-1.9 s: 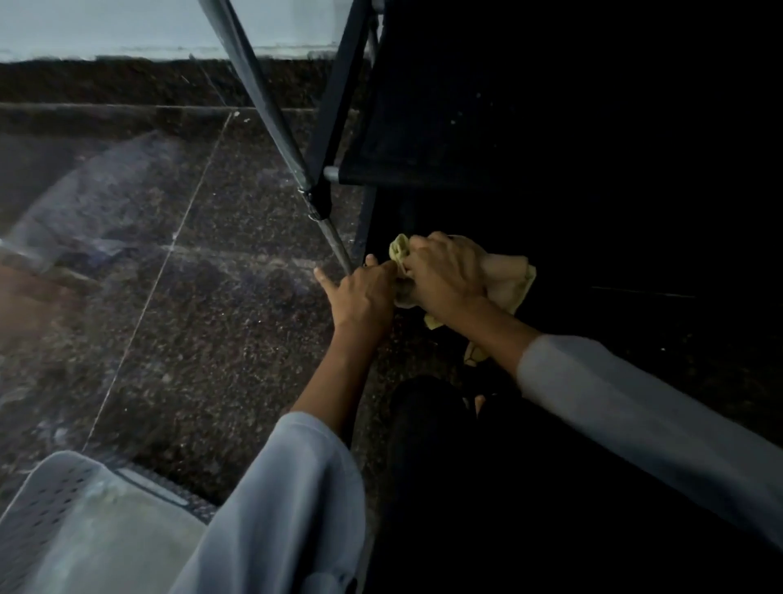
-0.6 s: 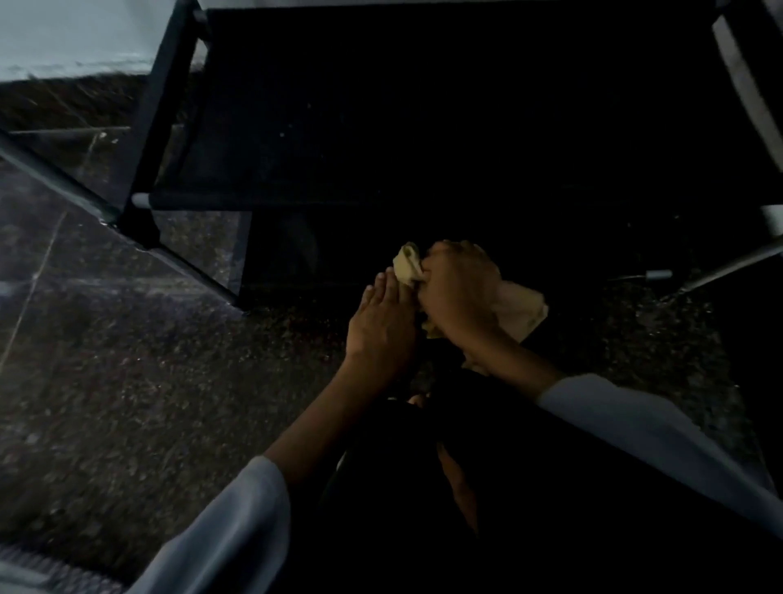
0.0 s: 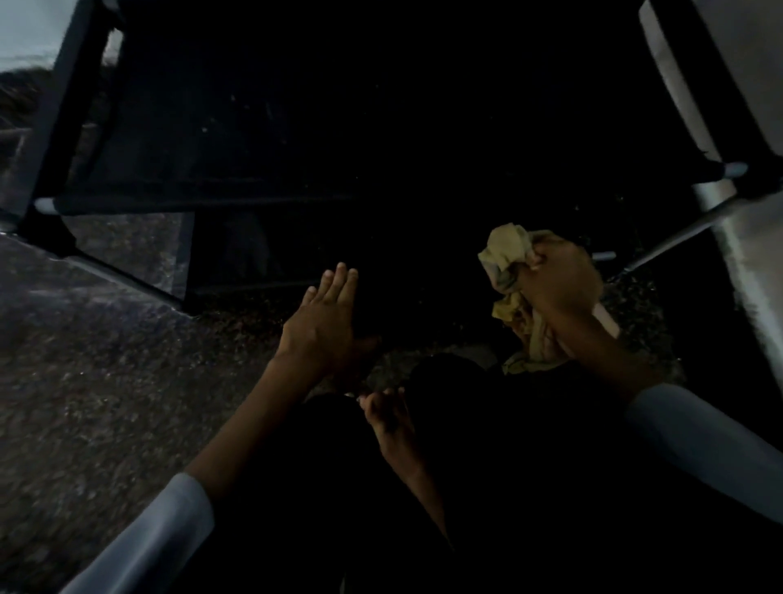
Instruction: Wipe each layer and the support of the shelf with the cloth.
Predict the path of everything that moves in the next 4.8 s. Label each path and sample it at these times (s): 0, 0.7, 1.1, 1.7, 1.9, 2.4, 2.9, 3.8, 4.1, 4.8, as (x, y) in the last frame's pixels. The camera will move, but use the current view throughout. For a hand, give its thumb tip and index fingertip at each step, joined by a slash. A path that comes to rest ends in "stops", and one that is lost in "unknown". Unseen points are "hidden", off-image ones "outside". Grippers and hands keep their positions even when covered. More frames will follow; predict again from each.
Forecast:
yellow cleaning cloth: (529, 294) (481, 295) (560, 290) (569, 302) (562, 313) (563, 317) (562, 316) (560, 318) (549, 324) outside
left hand: (382, 331)/(353, 262) (396, 332)/(352, 259) (421, 305)/(372, 254) (475, 323)/(445, 250) (490, 324)/(449, 254) (478, 319)/(447, 253) (463, 319)/(446, 252) (458, 321)/(447, 254) (458, 319)/(457, 258) unknown
right hand: (517, 257)/(524, 264) (466, 268)/(465, 258) (545, 265)/(545, 258) (572, 279)/(578, 272) (532, 285)/(533, 288) (521, 303)/(541, 286) (511, 315)/(522, 294) (496, 320)/(498, 297) (502, 361)/(495, 312) unknown

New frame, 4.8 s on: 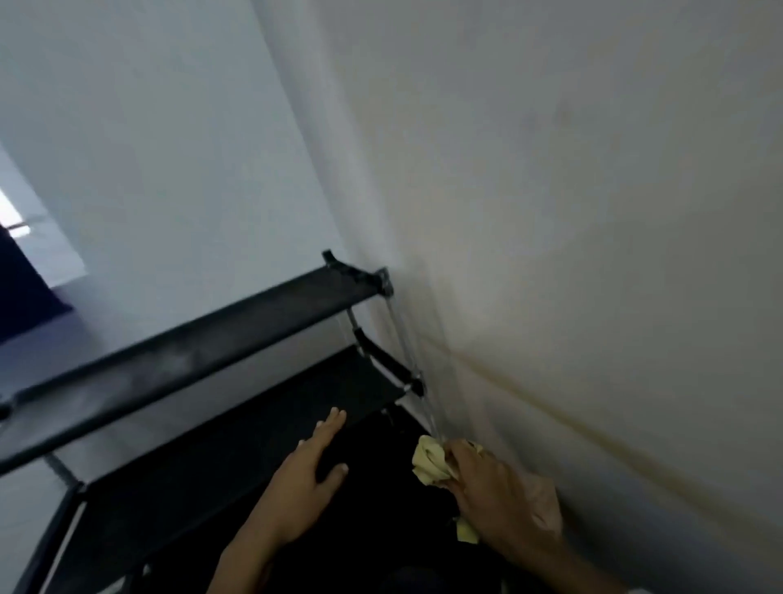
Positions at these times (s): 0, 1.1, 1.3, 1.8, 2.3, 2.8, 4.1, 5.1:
yellow cleaning cloth: (471, 487) (428, 332) (416, 370) (410, 362) (400, 330) (402, 329) (419, 402) (422, 413)
left hand: (348, 459)/(346, 402) (370, 242)/(391, 262) (370, 255)/(390, 266) (381, 260)/(393, 274) (382, 273)/(390, 273) (383, 269)/(390, 270) (383, 264)/(389, 272) (405, 381)/(402, 354)
right hand: (446, 475)/(449, 469) (396, 322)/(383, 306) (417, 360)/(405, 350) (403, 322)/(405, 336) (386, 302)/(387, 296) (391, 299)/(391, 302) (414, 370)/(406, 363) (416, 379)/(417, 376)

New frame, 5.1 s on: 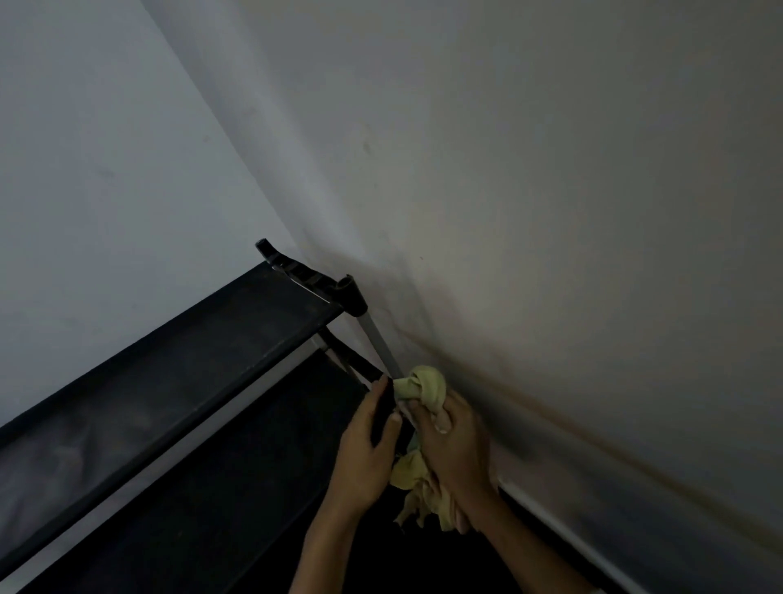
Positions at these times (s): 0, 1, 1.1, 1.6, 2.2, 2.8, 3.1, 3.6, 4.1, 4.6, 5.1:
yellow cleaning cloth: (426, 447) (442, 482) (466, 510) (454, 497) (433, 468) (423, 475) (449, 521) (473, 548) (447, 497) (456, 528) (457, 531)
left hand: (399, 414)/(388, 374) (394, 427)/(398, 378) (392, 429)/(398, 379) (387, 426)/(405, 394) (386, 427)/(404, 396) (373, 440)/(391, 409) (370, 442)/(384, 406) (415, 482)/(397, 455) (430, 458)/(436, 464) stops
right hand: (410, 402)/(411, 398) (423, 430)/(432, 445) (442, 451)/(455, 470) (431, 451)/(438, 462) (418, 423)/(417, 430) (401, 430)/(408, 440) (436, 485)/(439, 484) (465, 498)/(465, 495) (432, 490)/(441, 468) (440, 506)/(448, 489) (443, 503)/(447, 495)

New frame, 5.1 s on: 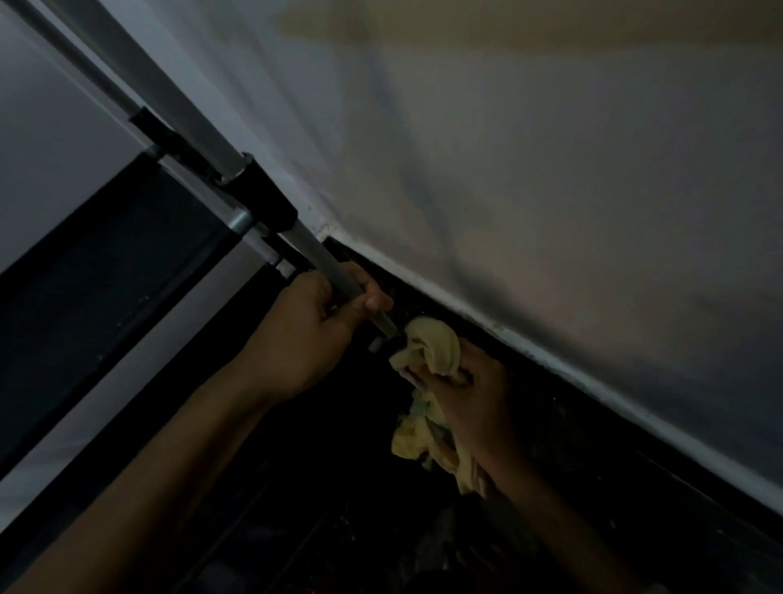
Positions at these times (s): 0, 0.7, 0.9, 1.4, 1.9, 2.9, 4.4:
yellow cleaning cloth: (428, 398) (452, 399) (437, 416) (429, 385) (412, 393) (423, 397) (447, 430)
left hand: (379, 291)/(384, 306) (386, 296)/(389, 306) (386, 293)/(389, 306) (385, 297)/(390, 309) (376, 296)/(387, 306) (384, 298)/(390, 309) (395, 317)/(403, 323)
right hand: (407, 363)/(412, 352) (411, 341)/(442, 356) (411, 342)/(413, 369) (368, 301)/(400, 334) (388, 365)/(403, 354) (405, 358)/(403, 335) (440, 401)/(448, 369)

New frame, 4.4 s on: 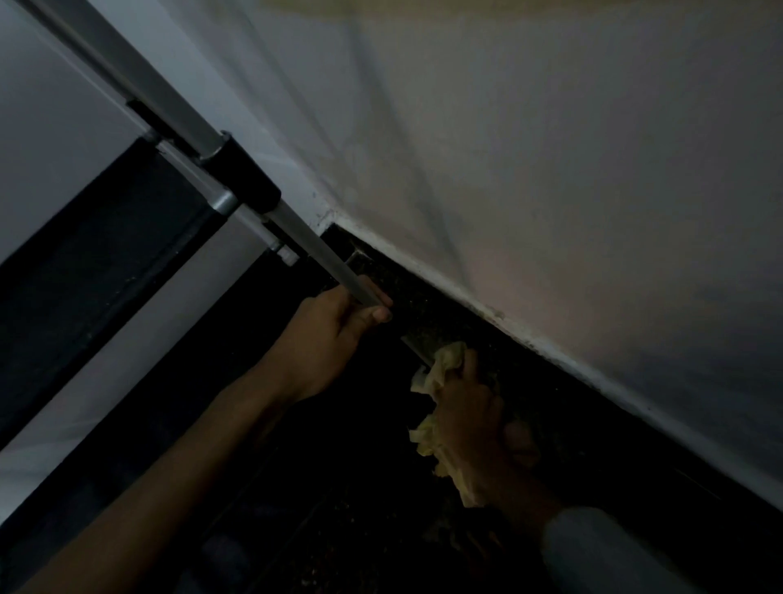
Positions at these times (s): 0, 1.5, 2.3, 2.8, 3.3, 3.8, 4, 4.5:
yellow cleaning cloth: (447, 416) (478, 406) (467, 407) (469, 400) (470, 402) (474, 404) (488, 404) (377, 550)
left hand: (390, 302)/(397, 308) (411, 350)/(389, 347) (404, 328)/(412, 352) (404, 327)/(411, 347) (405, 324)/(412, 354) (410, 327)/(416, 351) (414, 353)/(423, 365) (108, 496)/(148, 456)
right hand: (440, 388)/(449, 356) (447, 409)/(471, 397) (434, 380)/(437, 353) (440, 363)/(442, 347) (442, 374)/(437, 355) (445, 368)/(451, 360) (450, 369)/(451, 360) (291, 564)/(319, 506)

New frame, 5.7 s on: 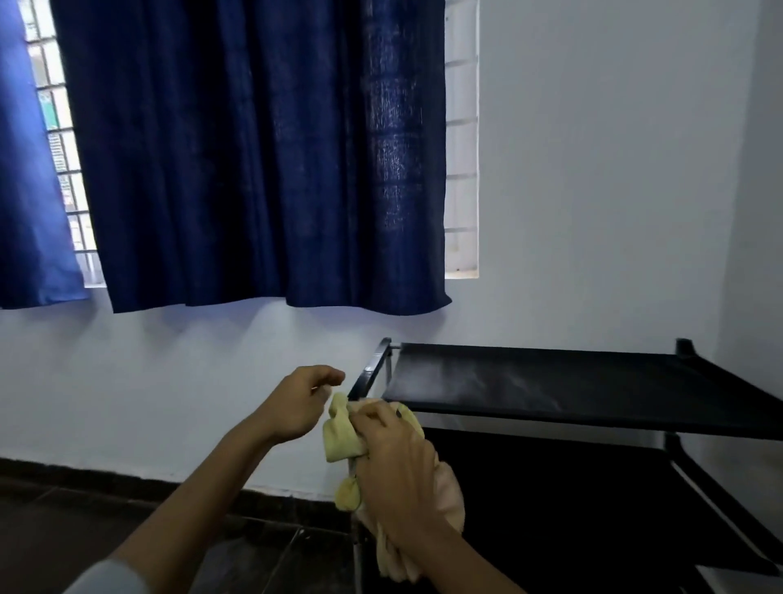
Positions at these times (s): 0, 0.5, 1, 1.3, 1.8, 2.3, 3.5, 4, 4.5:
yellow cleaning cloth: (385, 478) (367, 455) (355, 492) (368, 472) (377, 483) (373, 502) (342, 566) (332, 491) (349, 560)
left hand: (325, 382)/(341, 375) (370, 357)/(345, 400) (369, 364)/(358, 395) (371, 358)/(361, 399) (376, 361)/(357, 401) (381, 365)/(355, 403) (292, 401)/(313, 409) (336, 389)/(350, 418) (352, 396)/(358, 413)
right hand: (354, 456)/(339, 432) (333, 464)/(326, 443) (340, 453)/(337, 474) (349, 457)/(336, 434) (354, 467)/(350, 434) (334, 501)/(326, 478) (326, 584)/(320, 541) (335, 432)/(360, 423) (363, 495)/(367, 481)

